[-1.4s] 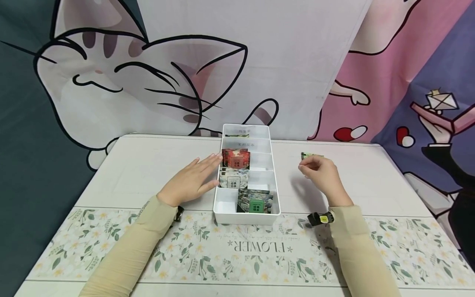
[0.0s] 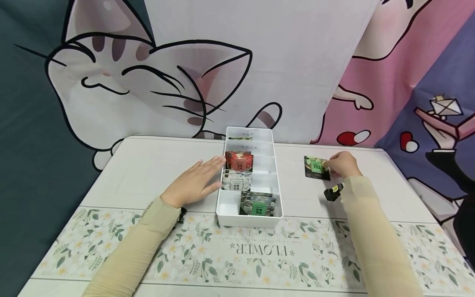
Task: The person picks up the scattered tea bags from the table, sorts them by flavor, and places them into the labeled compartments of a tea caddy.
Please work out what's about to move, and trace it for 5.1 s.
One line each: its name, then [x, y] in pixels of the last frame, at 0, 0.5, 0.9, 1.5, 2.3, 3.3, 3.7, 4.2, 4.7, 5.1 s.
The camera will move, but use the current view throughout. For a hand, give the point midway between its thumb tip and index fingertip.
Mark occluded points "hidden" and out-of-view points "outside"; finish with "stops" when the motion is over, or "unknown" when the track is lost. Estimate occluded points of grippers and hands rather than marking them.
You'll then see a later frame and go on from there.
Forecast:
green and black tea bag: [317, 168] [316, 167] [314, 167] [311, 166] [308, 164] [305, 153] [301, 145] [296, 133] [283, 125] [271, 123]
right hand: [328, 164] [327, 166] [325, 166] [322, 166] [321, 162] [319, 148] [316, 140] [311, 129] [297, 120] [286, 117]

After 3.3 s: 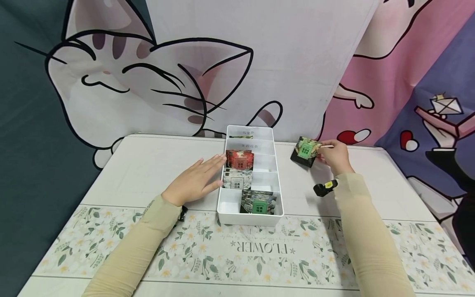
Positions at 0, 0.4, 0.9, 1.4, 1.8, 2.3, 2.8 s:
green and black tea bag: [306, 152] [301, 144] [297, 131] [283, 124] [272, 122] [259, 125] [249, 131]
right hand: [319, 147] [316, 139] [312, 128] [298, 119] [286, 116] [273, 118] [261, 125]

